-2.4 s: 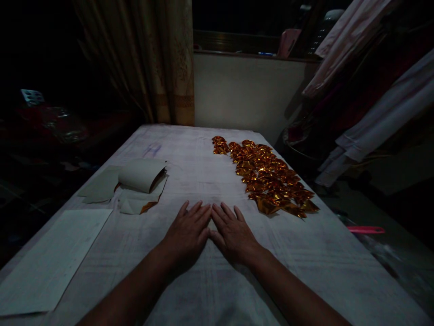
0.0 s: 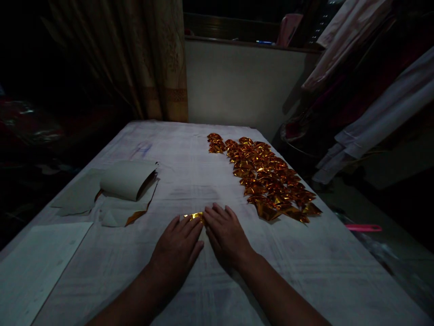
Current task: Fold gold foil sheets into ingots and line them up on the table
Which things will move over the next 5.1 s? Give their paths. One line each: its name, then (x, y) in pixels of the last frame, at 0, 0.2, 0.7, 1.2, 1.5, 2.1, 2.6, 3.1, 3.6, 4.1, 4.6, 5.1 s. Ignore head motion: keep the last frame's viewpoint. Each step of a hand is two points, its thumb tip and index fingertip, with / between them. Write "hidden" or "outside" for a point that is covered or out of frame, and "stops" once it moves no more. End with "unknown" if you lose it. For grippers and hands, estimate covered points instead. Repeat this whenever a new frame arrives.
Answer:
left hand: (201, 239)/(206, 224) (199, 238)/(204, 223) (204, 244)/(207, 223) (188, 233)/(193, 224) (187, 224)/(187, 216) (191, 225)/(190, 224) (188, 221)/(189, 221) (188, 220)/(190, 218) (187, 222)/(190, 216) (186, 223)/(188, 223) (190, 221)/(187, 232) (187, 220)/(186, 228)
right hand: (207, 228)/(200, 213) (202, 238)/(201, 216) unknown

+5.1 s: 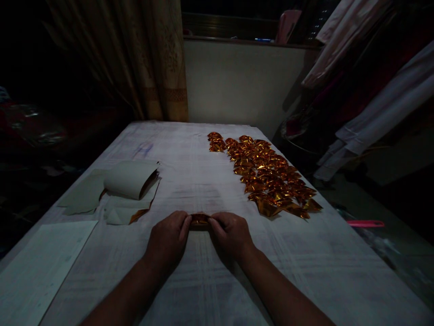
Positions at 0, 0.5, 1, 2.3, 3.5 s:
folded gold foil ingot: (199, 221) (200, 220) (201, 220) (217, 151) (215, 148)
left hand: (189, 217)/(189, 226) (191, 218)/(192, 226) (190, 218)/(190, 226) (165, 198)/(168, 213) (165, 199)/(167, 215)
right hand: (211, 219)/(207, 224) (211, 218)/(208, 225) (213, 216)/(209, 223) (226, 151)/(228, 155) (219, 158)/(219, 158)

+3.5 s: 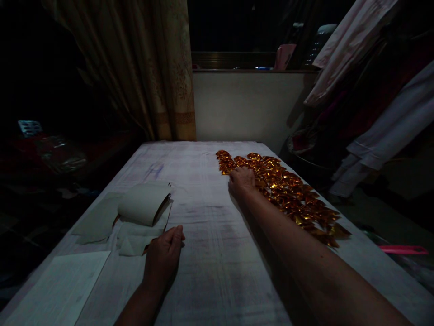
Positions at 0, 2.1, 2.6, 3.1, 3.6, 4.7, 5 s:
gold foil sheet with pale backing: (144, 203) hidden (162, 194) (213, 237) (211, 239) (219, 264) (217, 258)
right hand: (230, 178)/(230, 177) (212, 214)/(206, 214) (222, 221)/(216, 220) (229, 243)/(219, 227) (230, 242)/(221, 242) (231, 256)/(230, 264) (229, 247)/(225, 248)

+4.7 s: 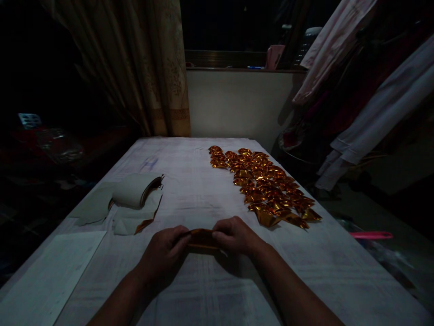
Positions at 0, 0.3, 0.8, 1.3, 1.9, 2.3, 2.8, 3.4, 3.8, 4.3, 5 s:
gold foil sheet with pale backing: (201, 241) (201, 237) (201, 234) (201, 236) (202, 235) (202, 235) (203, 233) stops
left hand: (188, 236)/(190, 241) (188, 233)/(191, 223) (189, 231)/(188, 228) (191, 231)/(189, 228) (191, 224)/(190, 226) (191, 224)/(191, 227) (191, 223)/(192, 224) (196, 228)/(193, 228) (198, 231)/(195, 228) (198, 231)/(194, 229) (199, 236)/(196, 228)
right hand: (214, 235)/(212, 242) (213, 229)/(210, 230) (212, 224)/(207, 220) (214, 226)/(212, 223) (216, 223)/(215, 225) (216, 222)/(215, 225) (216, 221)/(216, 224) (217, 222)/(215, 220) (217, 228)/(208, 229) (208, 227)/(209, 231) (203, 240)/(209, 234)

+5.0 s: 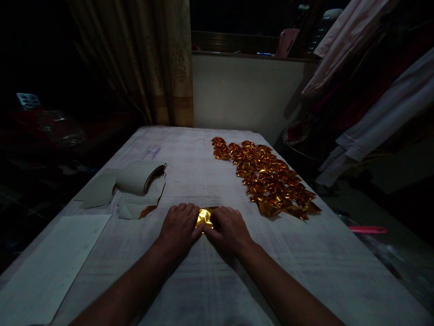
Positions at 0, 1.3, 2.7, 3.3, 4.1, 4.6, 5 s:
gold foil sheet with pale backing: (205, 219) (206, 218) (204, 220) (205, 220) (205, 213) (206, 197) (202, 193)
left hand: (201, 223)/(198, 215) (204, 229)/(199, 215) (188, 249)/(197, 234) (198, 230)/(201, 211) (201, 222)/(203, 204) (197, 204)/(199, 191) (197, 199)/(198, 187)
right hand: (205, 226)/(211, 222) (210, 256)/(206, 227) (210, 254)/(206, 226) (206, 249)/(204, 224) (209, 227)/(206, 208) (215, 202)/(214, 188) (207, 196)/(206, 186)

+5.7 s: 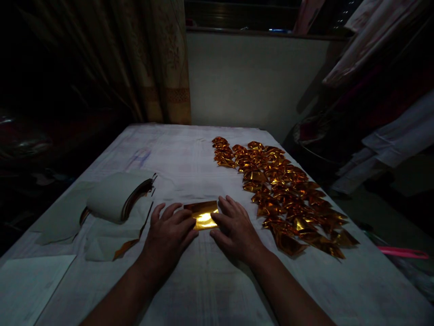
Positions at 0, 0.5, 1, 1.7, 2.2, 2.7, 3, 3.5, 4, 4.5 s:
left hand: (195, 226)/(197, 224) (197, 228)/(199, 222) (194, 222)/(191, 227) (187, 217)/(186, 222) (186, 215)/(184, 223) (186, 215)/(184, 222) (196, 222)/(200, 219) (201, 234)/(206, 218) (186, 233)/(190, 218) (187, 234)/(195, 218)
right hand: (213, 231)/(210, 217) (212, 231)/(210, 219) (216, 222)/(211, 221) (218, 215)/(218, 218) (218, 213)/(218, 219) (217, 214)/(218, 219) (218, 213)/(218, 218) (218, 213)/(218, 217) (220, 212)/(218, 214) (192, 241)/(189, 218)

